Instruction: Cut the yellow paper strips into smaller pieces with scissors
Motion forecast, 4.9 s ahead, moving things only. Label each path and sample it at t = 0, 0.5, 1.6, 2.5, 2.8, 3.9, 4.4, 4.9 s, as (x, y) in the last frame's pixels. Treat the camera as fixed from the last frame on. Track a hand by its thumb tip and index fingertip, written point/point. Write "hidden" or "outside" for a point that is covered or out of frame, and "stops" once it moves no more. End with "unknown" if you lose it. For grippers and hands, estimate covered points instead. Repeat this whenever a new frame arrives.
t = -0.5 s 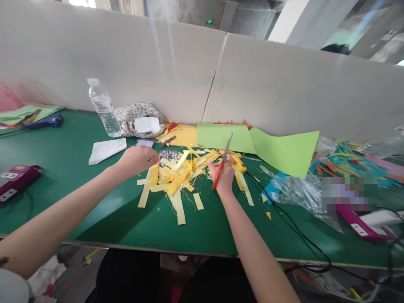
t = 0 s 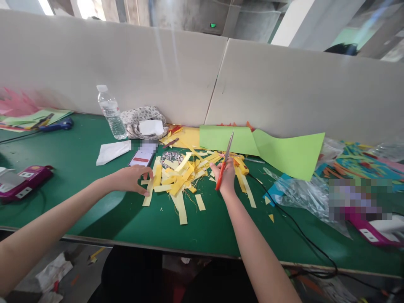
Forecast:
scissors with red and yellow handles: (225, 161) (231, 161) (211, 165) (206, 163) stops
pale yellow paper strip: (150, 186) (152, 152) (191, 167) (188, 166) (186, 163) (189, 165) stops
left hand: (148, 195)/(151, 180) (152, 147)/(149, 151) (183, 152)/(186, 152) (189, 165)/(189, 152) (189, 163)/(184, 146) (192, 168)/(185, 152) stops
right hand: (210, 163)/(219, 156) (218, 161)/(223, 157) (194, 171)/(202, 164) (189, 171)/(196, 163) (188, 173)/(193, 161) stops

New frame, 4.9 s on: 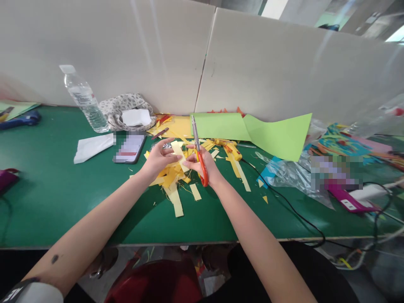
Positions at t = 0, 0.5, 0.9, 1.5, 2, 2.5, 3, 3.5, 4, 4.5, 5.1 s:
scissors with red and yellow handles: (198, 150) (198, 149) (197, 150) (196, 151) (196, 151) (200, 150) (203, 149) (212, 148) (223, 146) (224, 147) (227, 146)
pale yellow paper strip: (180, 155) (179, 155) (179, 155) (178, 157) (177, 157) (180, 151) (183, 155) (187, 169) (194, 159) stops
left hand: (182, 157)/(174, 140) (181, 157)/(174, 139) (177, 145)/(172, 137) (173, 142)/(170, 137) (173, 141)/(169, 138) (172, 139)/(171, 136) (184, 155)/(182, 154) (186, 155)/(189, 147) (191, 172)/(190, 160) (190, 175)/(191, 161) (188, 167)/(186, 156)
right hand: (182, 165)/(186, 148) (182, 164)/(187, 147) (181, 165)/(187, 148) (181, 166)/(185, 148) (180, 168)/(184, 148) (182, 164)/(189, 147) (184, 161)/(192, 146) (192, 151)/(202, 144) (202, 146)/(214, 140) (204, 144)/(216, 141) (208, 143)/(220, 141)

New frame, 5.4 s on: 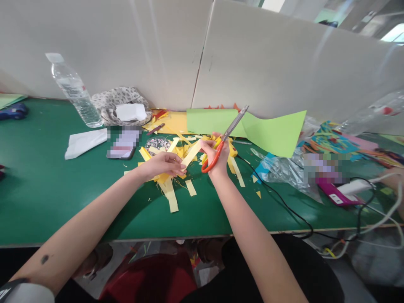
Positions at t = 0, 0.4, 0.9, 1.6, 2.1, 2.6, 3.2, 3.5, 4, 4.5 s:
scissors with red and yellow handles: (222, 141) (220, 141) (189, 155) (187, 156) (188, 157) (188, 157) (186, 154) stops
pale yellow paper strip: (192, 154) (189, 152) (156, 123) (157, 127) stops
left hand: (187, 167)/(183, 168) (186, 163)/(183, 161) (170, 138)/(165, 141) (173, 142)/(168, 144) (173, 142)/(170, 144) (173, 142)/(170, 144) (175, 145)/(170, 145) (176, 145)/(171, 146) (172, 143)/(168, 144) (175, 145)/(170, 146)
right hand: (201, 140)/(214, 135) (200, 138)/(211, 135) (177, 158)/(185, 144) (175, 159)/(186, 144) (176, 159)/(186, 151) (176, 159)/(187, 153) (176, 156)/(186, 142) (179, 155)/(187, 146) (179, 154)/(187, 142) (180, 154)/(188, 145)

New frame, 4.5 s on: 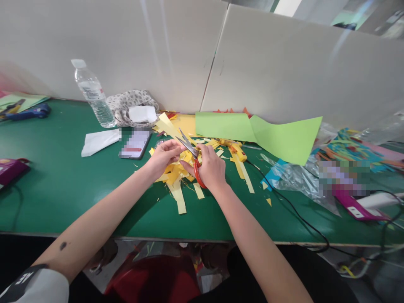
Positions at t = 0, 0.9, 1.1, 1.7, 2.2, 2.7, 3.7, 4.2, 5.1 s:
scissors with red and yellow handles: (195, 157) (196, 157) (196, 157) (196, 157) (197, 157) (199, 156) (219, 145) (210, 147) (200, 157)
pale yellow paper strip: (170, 128) (170, 128) (172, 127) (171, 128) (172, 128) (173, 127) (190, 146) (186, 149) (187, 149)
left hand: (186, 147)/(180, 148) (185, 147)/(181, 148) (186, 148)/(182, 149) (187, 148)/(182, 149) (186, 148)/(182, 149) (185, 145)/(180, 147) (181, 141)/(179, 145) (179, 140)/(178, 142) (184, 144)/(182, 146)
right hand: (190, 156)/(197, 148) (190, 156)/(197, 145) (190, 156)/(197, 148) (192, 156)/(197, 151) (191, 156)/(197, 151) (189, 155)/(197, 151) (200, 151)/(205, 142) (191, 158)/(197, 146) (185, 162)/(194, 147)

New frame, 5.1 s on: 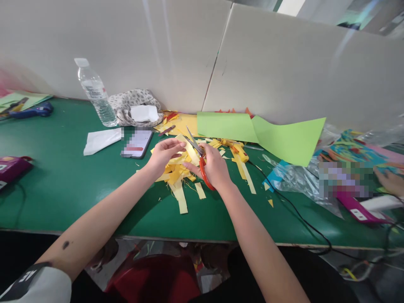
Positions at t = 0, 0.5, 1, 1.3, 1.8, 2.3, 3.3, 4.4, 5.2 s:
scissors with red and yellow handles: (201, 157) (199, 157) (199, 158) (199, 158) (211, 149) (214, 147) (213, 148) (199, 156) (198, 157)
pale yellow paper strip: (189, 149) (191, 154) (191, 153) (191, 153) (188, 150) (190, 143) (190, 143) (177, 130) (173, 131)
left hand: (186, 143)/(183, 146) (188, 145)/(185, 148) (188, 145)/(184, 148) (188, 145)/(184, 148) (185, 143)/(181, 145) (193, 155)/(190, 154) (194, 158)/(190, 153) (185, 144)/(182, 143) (187, 146)/(185, 146)
right hand: (187, 162)/(196, 147) (185, 163)/(195, 149) (185, 164)/(194, 152) (184, 163)/(194, 153) (194, 156)/(200, 147) (195, 155)/(203, 144) (194, 155)/(202, 145) (187, 160)/(197, 146) (185, 161)/(196, 148)

